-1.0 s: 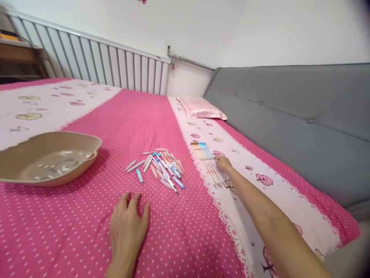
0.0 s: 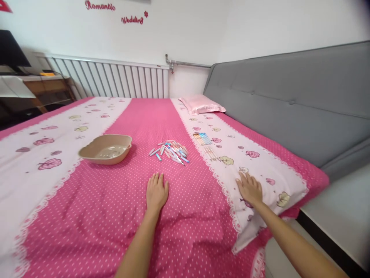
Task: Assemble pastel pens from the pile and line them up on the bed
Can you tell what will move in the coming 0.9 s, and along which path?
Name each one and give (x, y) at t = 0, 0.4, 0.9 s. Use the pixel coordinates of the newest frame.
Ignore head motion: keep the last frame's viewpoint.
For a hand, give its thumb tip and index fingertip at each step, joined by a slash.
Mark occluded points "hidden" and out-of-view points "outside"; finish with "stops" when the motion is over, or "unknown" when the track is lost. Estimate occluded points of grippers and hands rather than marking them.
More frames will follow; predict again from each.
left hand: (166, 182)/(163, 174) (175, 217)/(162, 197) (177, 224)/(162, 200)

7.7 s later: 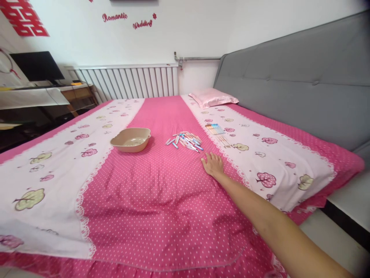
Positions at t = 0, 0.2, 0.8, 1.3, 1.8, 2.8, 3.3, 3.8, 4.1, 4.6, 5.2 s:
translucent lavender pen barrel: (171, 141) (171, 141) (171, 141) (171, 141) (171, 141) (169, 139) (173, 137) (175, 138) (180, 138) (182, 137) (182, 136)
white pen refill: hidden hidden hidden (193, 146) (193, 146) (195, 149) (189, 138) (189, 138) (189, 120) (188, 116) (185, 118)
right hand: (203, 158)/(207, 153) (203, 159)/(207, 153) (202, 159)/(206, 153) (200, 158)/(208, 150) (196, 127)/(194, 125) (194, 148)/(193, 146) (194, 142)/(193, 142) (190, 138)/(192, 141) (188, 123)/(189, 127) (188, 121)/(189, 115) (185, 124)/(187, 113)

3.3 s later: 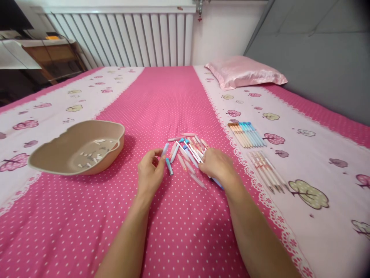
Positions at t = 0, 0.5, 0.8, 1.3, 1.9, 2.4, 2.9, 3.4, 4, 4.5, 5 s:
translucent lavender pen barrel: (164, 152) (168, 153) (177, 158) (183, 158) (182, 159) (183, 157) (179, 154) (164, 150) (153, 154) stops
white pen refill: (197, 158) (196, 159) (203, 130) (205, 127) (193, 131) (186, 137) (177, 146) (160, 143) (146, 144) stops
blue pen top section: (169, 166) (169, 166) (169, 166) (169, 166) (169, 166) (169, 166) (169, 166) (169, 166) (169, 166) (169, 164) (173, 157)
left hand: (164, 156)/(164, 153) (169, 159)/(169, 156) (177, 162)/(177, 158) (182, 164)/(182, 160) (184, 164)/(183, 160) (184, 164)/(183, 160) (181, 162)/(180, 157) (168, 156)/(166, 153) (156, 155)/(153, 154) stops
right hand: (205, 164)/(203, 161) (198, 155)/(202, 159) (199, 134)/(201, 141) (202, 130)/(206, 112) (193, 138)/(201, 107) (187, 142)/(188, 117) (185, 144)/(173, 137) (203, 139)/(196, 127) (205, 152)/(200, 151) (170, 173)/(167, 172) (177, 166)/(174, 163)

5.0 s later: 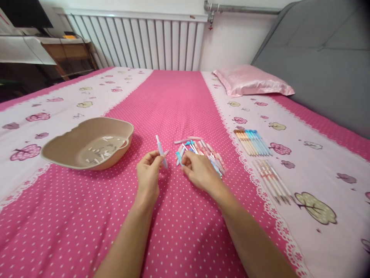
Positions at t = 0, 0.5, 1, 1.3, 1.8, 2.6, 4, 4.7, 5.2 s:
translucent lavender pen barrel: (162, 154) (180, 157) (186, 163) stops
white pen refill: (159, 144) (182, 149) (190, 154) (189, 154) hidden hidden hidden hidden hidden
blue pen top section: (180, 158) (198, 136) (199, 133) (198, 134) (192, 139) (190, 141) stops
left hand: (166, 156)/(164, 155) (181, 164)/(181, 161) (187, 169)/(187, 166) stops
right hand: (183, 167)/(181, 164) (195, 145)/(199, 122) (196, 143)/(204, 118) (194, 144)/(203, 121) (189, 148)/(194, 128) (185, 152)/(189, 134) (185, 152)/(188, 139) (185, 154)/(183, 138) (183, 155)/(185, 141)

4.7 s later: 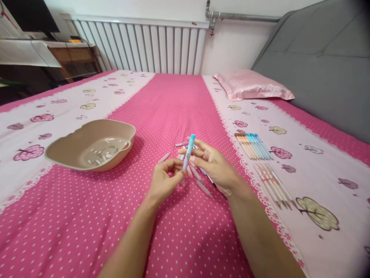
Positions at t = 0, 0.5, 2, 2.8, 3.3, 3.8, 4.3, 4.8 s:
translucent lavender pen barrel: (186, 164) (186, 165) (185, 170) (188, 171) (187, 178) (189, 179) (187, 176) (185, 175)
blue pen top section: (190, 144) (191, 145) (189, 145) (188, 147) (190, 146) (190, 148) (187, 150) (184, 151)
left hand: (188, 171)/(188, 168) (189, 172)/(189, 168) (189, 171)/(190, 169) (195, 175)/(189, 169) (190, 170)/(198, 172) (194, 174)/(197, 174) (196, 176)/(194, 172) (198, 177)/(191, 172)
right hand: (186, 157)/(185, 140) (184, 158)/(187, 144) (185, 157)/(182, 140) (183, 159)/(184, 147) (185, 158)/(182, 145) (184, 161)/(182, 148) (180, 163)/(180, 149) (176, 166)/(179, 152)

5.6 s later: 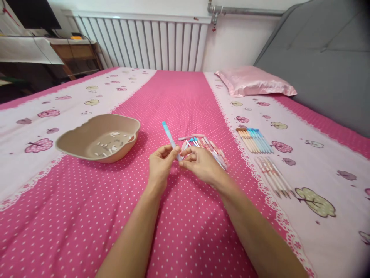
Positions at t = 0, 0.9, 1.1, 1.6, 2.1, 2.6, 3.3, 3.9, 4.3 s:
translucent lavender pen barrel: (177, 153) (285, 206) (335, 237) outside (264, 277) (162, 232) (133, 228) (133, 208) (138, 211)
blue pen top section: (168, 132) (289, 174) (345, 200) outside (262, 224) (154, 196) (132, 188) (135, 180) (140, 180)
left hand: (182, 147)/(180, 148) (165, 206)/(154, 183) (161, 226)/(151, 196) (160, 239)/(149, 204) (160, 240)/(151, 206) (159, 229)/(170, 209) (135, 224)/(142, 204) (136, 215)/(142, 198) (141, 221)/(146, 200)
right hand: (179, 164)/(180, 157) (286, 220)/(273, 204) (341, 250)/(322, 229) outside outside/(257, 275) (149, 265)/(159, 238) (200, 159)/(198, 155) (192, 148)/(189, 147) (204, 161)/(203, 155)

